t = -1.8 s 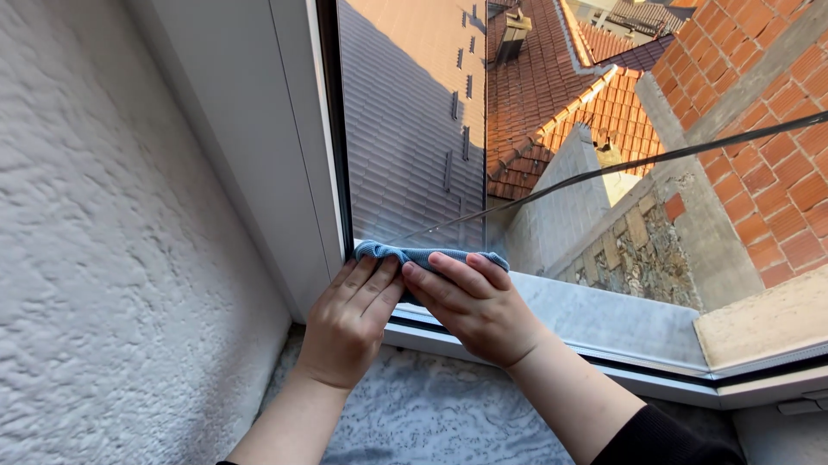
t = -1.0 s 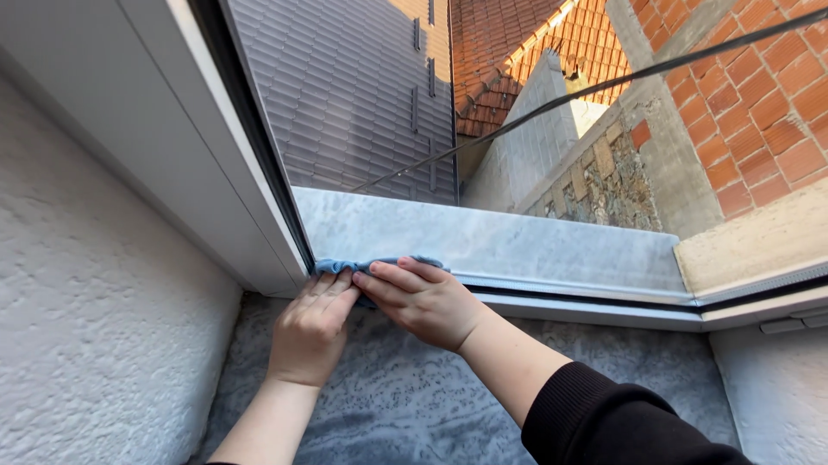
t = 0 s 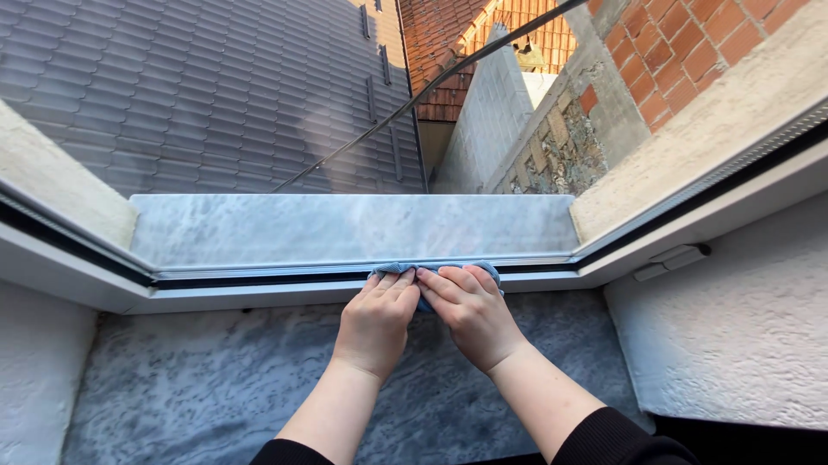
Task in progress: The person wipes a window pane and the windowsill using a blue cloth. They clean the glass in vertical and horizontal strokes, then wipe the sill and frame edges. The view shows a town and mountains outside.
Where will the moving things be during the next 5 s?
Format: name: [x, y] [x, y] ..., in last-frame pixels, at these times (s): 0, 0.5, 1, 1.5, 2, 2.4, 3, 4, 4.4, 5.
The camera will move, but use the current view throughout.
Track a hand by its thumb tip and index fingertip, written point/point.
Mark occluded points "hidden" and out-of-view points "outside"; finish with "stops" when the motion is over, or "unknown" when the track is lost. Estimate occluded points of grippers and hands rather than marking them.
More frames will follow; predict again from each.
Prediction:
blue cloth: [424, 270] [519, 264] outside [596, 38] [502, 160] [474, 213] [466, 259] outside [665, 128] [575, 210]
left hand: [404, 296]/[415, 288] [495, 298]/[505, 285] [707, 30]/[719, 36] [563, 98]/[586, 86] [469, 197]/[491, 189] [452, 239]/[467, 238] [443, 278]/[453, 279] [802, 58]/[791, 78] [658, 166]/[658, 176] [571, 231]/[571, 241]
right hand: [440, 298]/[419, 285] [539, 308]/[509, 279] [727, 55]/[689, 10] [585, 108]/[551, 89] [516, 204]/[480, 190] [483, 243]/[459, 235] [479, 282]/[458, 275] [786, 63]/[749, 40] [660, 172]/[628, 155] [582, 240]/[555, 228]

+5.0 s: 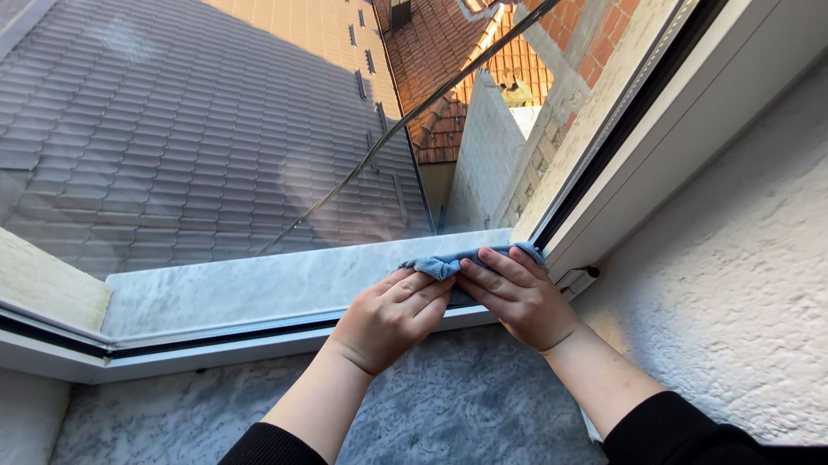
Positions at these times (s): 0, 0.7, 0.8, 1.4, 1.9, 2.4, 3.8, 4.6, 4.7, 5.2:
blue cloth: [462, 262] [459, 305] [462, 319] [434, 386] [246, 323] hidden hidden hidden hidden hidden
left hand: [446, 286]/[451, 294] [438, 334]/[447, 336] [438, 350]/[447, 349] [395, 389]/[404, 377] [243, 254]/[258, 265] unknown
right hand: [484, 287]/[455, 279] [480, 329]/[456, 321] [484, 338]/[459, 327] [470, 377]/[417, 354] [273, 366]/[234, 272] unknown

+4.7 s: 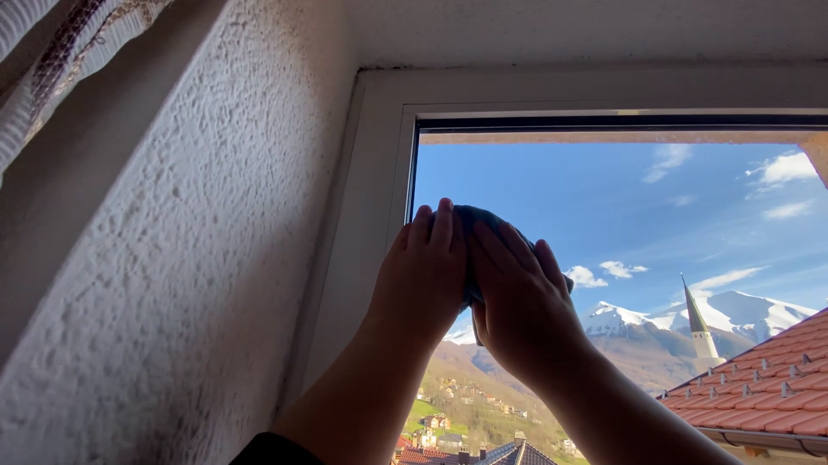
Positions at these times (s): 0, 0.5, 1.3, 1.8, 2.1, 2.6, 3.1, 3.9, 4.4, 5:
blue cloth: [472, 248] [456, 154] [520, 137] [628, 135] [718, 141] outside outside [710, 208] [593, 207] [488, 235]
left hand: [453, 266]/[458, 223] [435, 195]/[446, 155] [507, 160]/[503, 131] [620, 157]/[600, 126] [704, 160]/[683, 126] outside/[793, 150] outside [709, 242]/[692, 199] [595, 239]/[576, 208] [492, 260]/[468, 231]
right hand: [476, 298]/[474, 233] [450, 206]/[454, 154] [537, 170]/[525, 127] [651, 166]/[634, 128] [749, 167]/[721, 131] outside/[827, 151] outside [729, 250]/[710, 199] [599, 251]/[589, 199] [489, 275]/[472, 239]

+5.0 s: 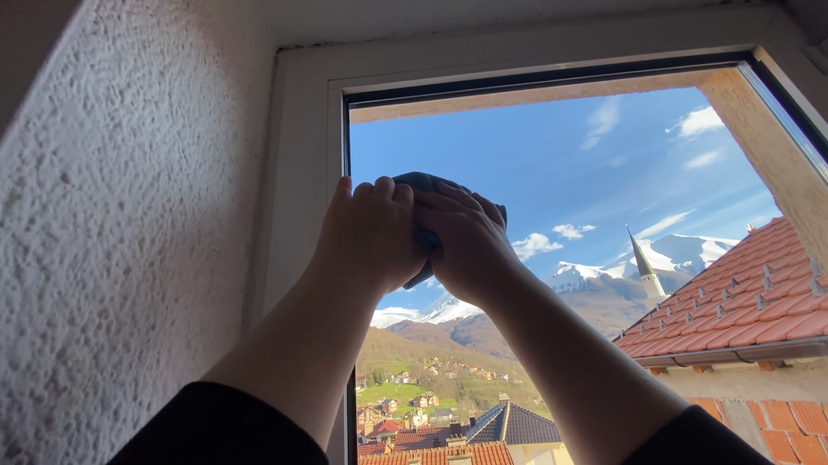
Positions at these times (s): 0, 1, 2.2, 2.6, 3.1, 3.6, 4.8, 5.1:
blue cloth: [422, 207] [394, 269] [392, 375] [409, 442] [450, 407] [537, 282] outside outside
left hand: [428, 231]/[402, 206] [372, 298]/[376, 244] [362, 416]/[375, 349] outside/[391, 416] [417, 453]/[427, 378] [500, 313]/[514, 251] [816, 358]/outside outside
right hand: [428, 247]/[407, 213] [414, 315]/[384, 282] [415, 434]/[386, 398] outside [480, 448]/[438, 424] [574, 315]/[534, 281] outside outside

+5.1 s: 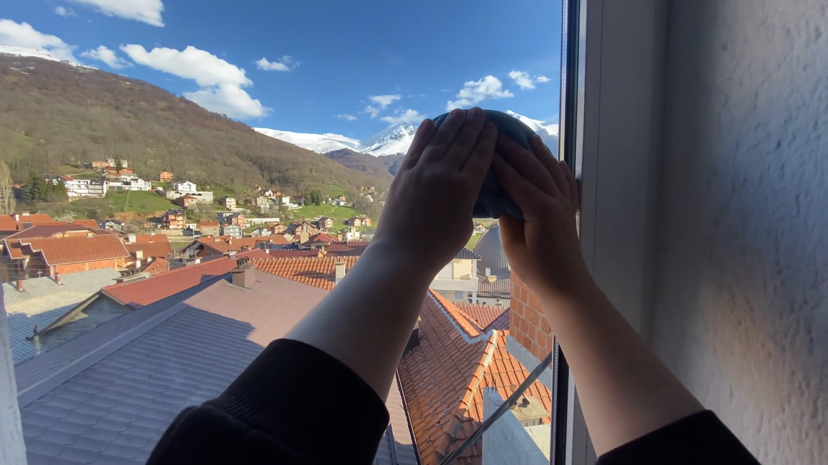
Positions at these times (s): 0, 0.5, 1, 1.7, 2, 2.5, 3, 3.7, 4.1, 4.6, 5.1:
blue cloth: [497, 155] [472, 199] [379, 233] [151, 250] [48, 238] outside [1, 346] [73, 434] [212, 397] [363, 383] [450, 411]
left hand: [464, 180]/[493, 126] [435, 236]/[466, 179] [343, 272]/[368, 211] [117, 291]/[126, 226] [13, 287]/[5, 213] outside outside outside/[53, 419] [187, 429]/[190, 387] [333, 414]/[350, 375] [416, 443]/[440, 405]
right hand: [506, 197]/[489, 153] [464, 248]/[455, 204] [373, 288]/[366, 246] [162, 323]/[138, 255] [77, 315]/[16, 241] [26, 330]/outside [38, 414]/outside outside [241, 453]/[195, 426] [382, 446]/[359, 406] outside/[443, 432]

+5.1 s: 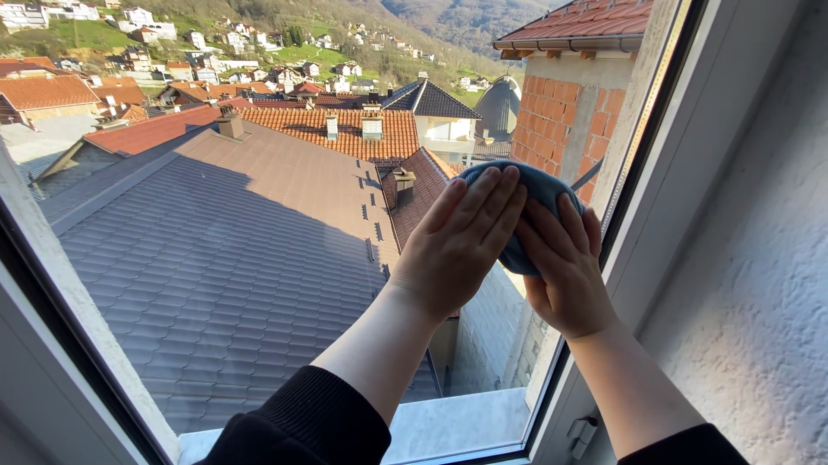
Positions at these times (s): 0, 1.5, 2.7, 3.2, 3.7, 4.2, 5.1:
blue cloth: [525, 200] [424, 289] [159, 277] [80, 267] [126, 338] [147, 384] outside
left hand: [495, 224]/[526, 188] [382, 305]/[412, 283] [127, 323]/[132, 280] [64, 327]/[50, 274] [96, 397]/[92, 353] [120, 441]/[121, 403] outside
right hand: [524, 254]/[512, 221] [387, 358]/[410, 307] [189, 331]/[138, 313] [102, 328]/[66, 317] [134, 395]/[104, 393] [145, 435]/[118, 440] outside

